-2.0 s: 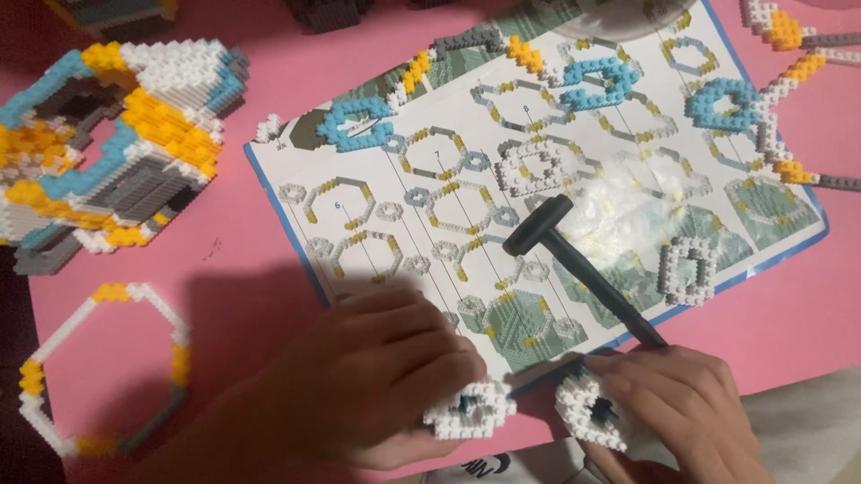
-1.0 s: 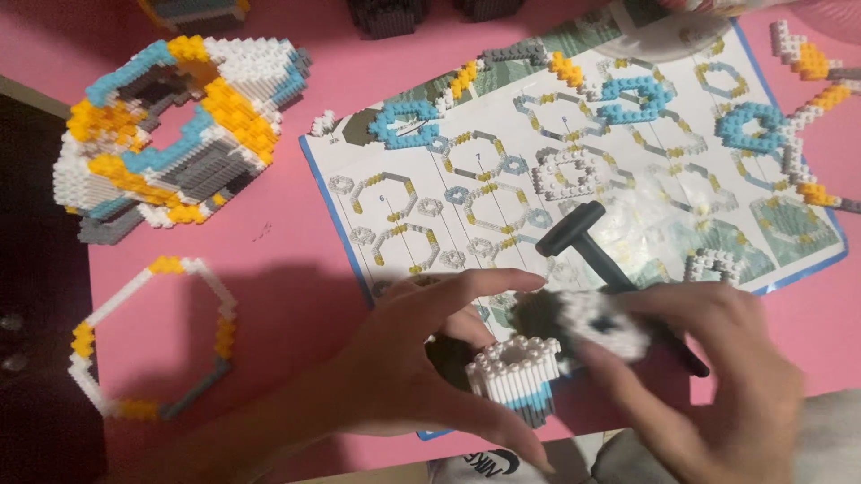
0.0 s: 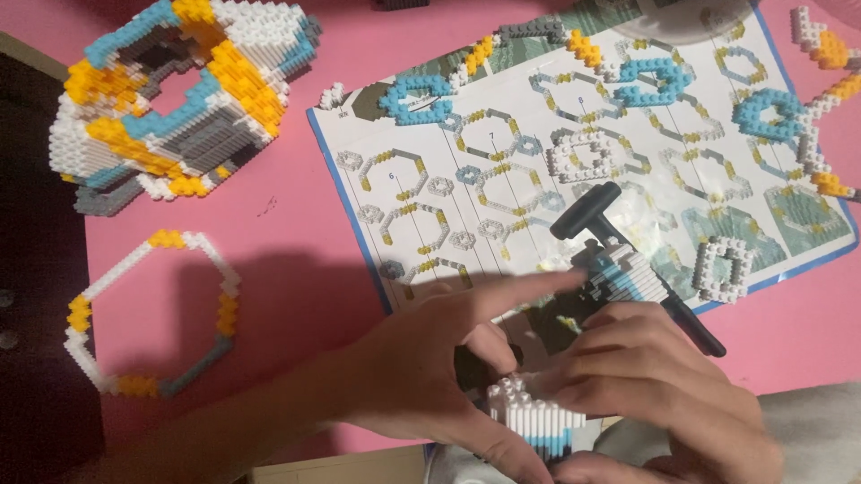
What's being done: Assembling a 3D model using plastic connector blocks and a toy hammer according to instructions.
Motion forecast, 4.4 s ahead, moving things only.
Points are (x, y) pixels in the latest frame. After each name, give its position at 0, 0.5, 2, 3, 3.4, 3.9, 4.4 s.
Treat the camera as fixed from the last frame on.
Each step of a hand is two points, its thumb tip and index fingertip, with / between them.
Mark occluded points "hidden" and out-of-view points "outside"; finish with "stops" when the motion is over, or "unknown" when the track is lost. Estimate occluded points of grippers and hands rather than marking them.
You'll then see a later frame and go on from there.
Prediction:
black toy hammer: (638, 273) (638, 273) (680, 245) (631, 394) (686, 411) (691, 404) (721, 376)
white, blue and gray block stack: (535, 419) (554, 405) (548, 325) stops
left hand: outside/(575, 273) (511, 482)/(572, 276) (539, 359)/(540, 298) (515, 350)/(525, 298) (513, 359)/(525, 298) (529, 352)/(523, 302) (511, 356)/(523, 307)
right hand: (544, 471)/(562, 407) (570, 458)/(593, 380) (752, 315)/(773, 302) (704, 442)/(723, 441) (748, 463)/(758, 453) (763, 450)/(759, 456) (801, 439)/(777, 444)

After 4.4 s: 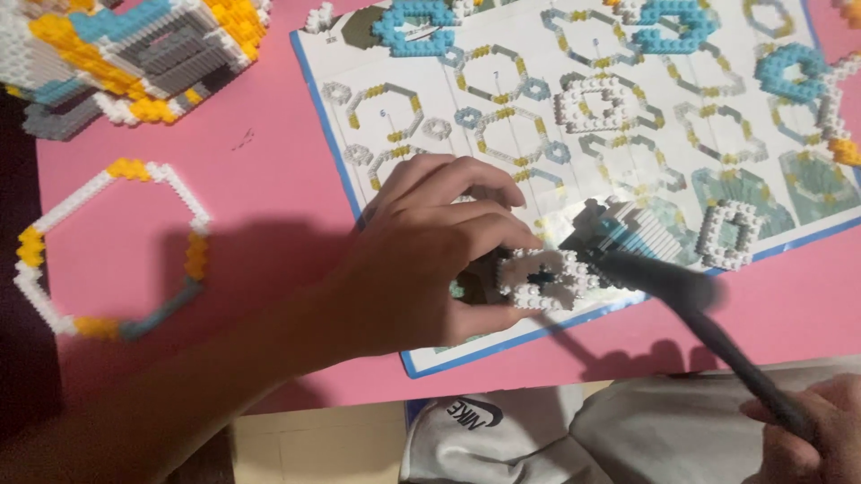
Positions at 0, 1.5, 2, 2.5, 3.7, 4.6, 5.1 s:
black toy hammer: (720, 343) (685, 151) (711, 168) stops
white, blue and gray block stack: (543, 278) (550, 285) (568, 336) (570, 355) (538, 288) (583, 340) (586, 353)
left hand: (506, 313)/(524, 260) (532, 345)/(527, 261) (541, 406)/(544, 303) (535, 398)/(557, 318) (568, 336)/(489, 305) (553, 399)/(540, 359) (577, 394)/(580, 306)
right hand: (790, 407)/(765, 411) (758, 234)/(776, 214) (695, 348)/(697, 337) (585, 394)/(634, 341) (523, 367)/(588, 291) (540, 390)/(607, 318) (590, 413)/(625, 321)

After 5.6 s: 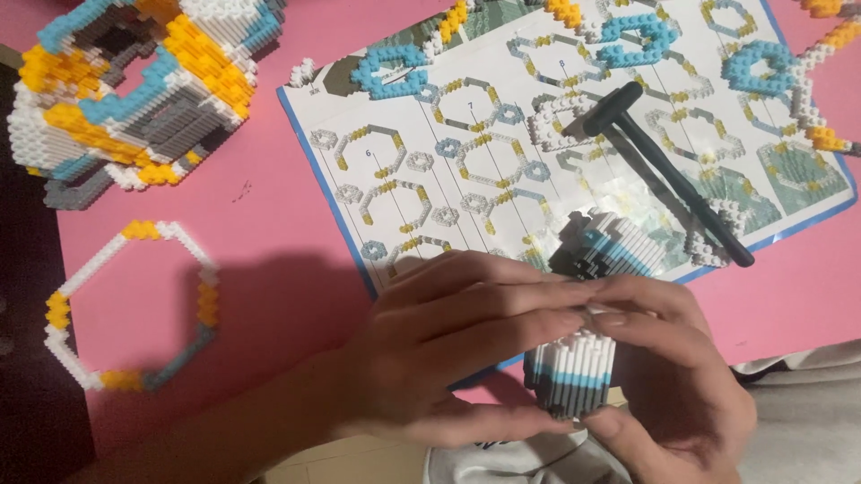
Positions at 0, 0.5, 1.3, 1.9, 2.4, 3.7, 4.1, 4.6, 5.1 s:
white, blue and gray block stack: (572, 372) (559, 359) (562, 364) (548, 359) (543, 356) (547, 344) (548, 341) (547, 347) (558, 350)
left hand: (568, 423)/(574, 331) (552, 393)/(557, 328) (558, 446)/(560, 310) (551, 406)/(558, 331) (539, 402)/(554, 333) (526, 377)/(552, 307) (532, 375)/(555, 308) (531, 378)/(554, 315) (552, 415)/(562, 310)
right hand: (588, 411)/(600, 330) (541, 409)/(575, 331) (594, 405)/(610, 325) (562, 393)/(591, 350) (555, 402)/(580, 341) (572, 395)/(602, 334) (575, 388)/(606, 314) (560, 398)/(584, 330) (576, 390)/(609, 320)

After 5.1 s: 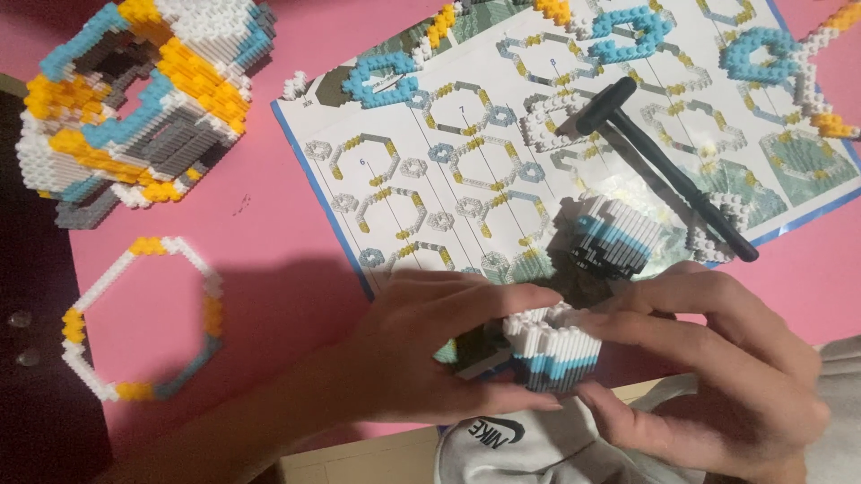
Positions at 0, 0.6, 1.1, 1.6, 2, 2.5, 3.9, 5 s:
black toy hammer: (674, 173) (674, 173) (674, 173) (671, 176) (729, 128) (640, 368) (638, 384) (727, 368)
white, blue and gray block stack: (553, 348) (518, 363) (512, 359) (505, 314) (497, 305) stops
left hand: (546, 414)/(553, 308) (527, 398)/(526, 312) (520, 393)/(539, 301) (520, 340)/(521, 269) (500, 323)/(505, 268) (498, 316)/(503, 265) (506, 323)/(495, 271) (502, 323)/(501, 274)
right hand: (573, 389)/(604, 317) (553, 367)/(561, 346) (547, 357)/(571, 335) (685, 219)/(739, 184) (789, 176)/(812, 154) (688, 405)/(702, 386) (687, 420)/(708, 392) (776, 417)/(742, 391)

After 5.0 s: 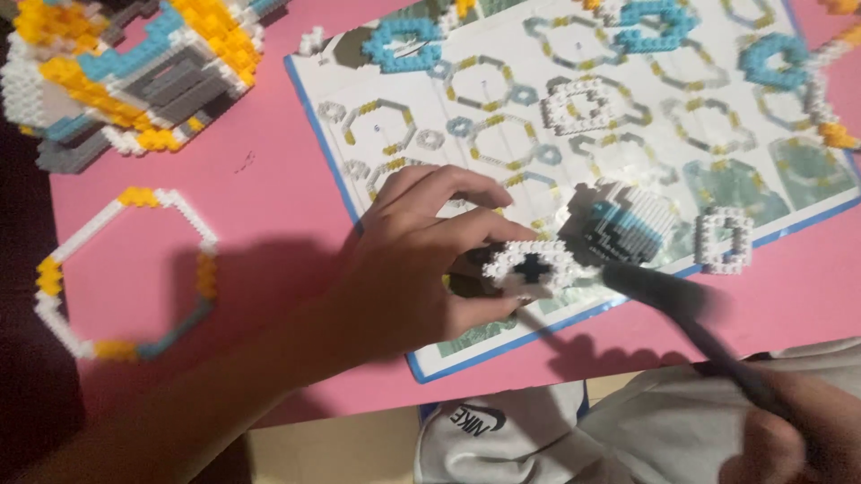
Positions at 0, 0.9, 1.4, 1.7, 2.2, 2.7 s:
black toy hammer: (720, 352) (611, 326) (655, 283) (686, 252) (628, 324) (612, 427)
white, blue and gray block stack: (530, 269) (522, 267) (517, 263) (539, 265) (561, 268) (561, 268)
white, blue and gray block stack: (631, 223) (631, 223) (631, 223) (634, 242) (619, 278) (590, 330)
left hand: (513, 298)/(520, 246) (509, 300)/(517, 245) (509, 287)/(506, 233) (513, 285)/(507, 237) (535, 324)/(533, 198) (586, 370)/(580, 275)
right hand: (759, 400)/(726, 376) (675, 373)/(665, 363) unknown

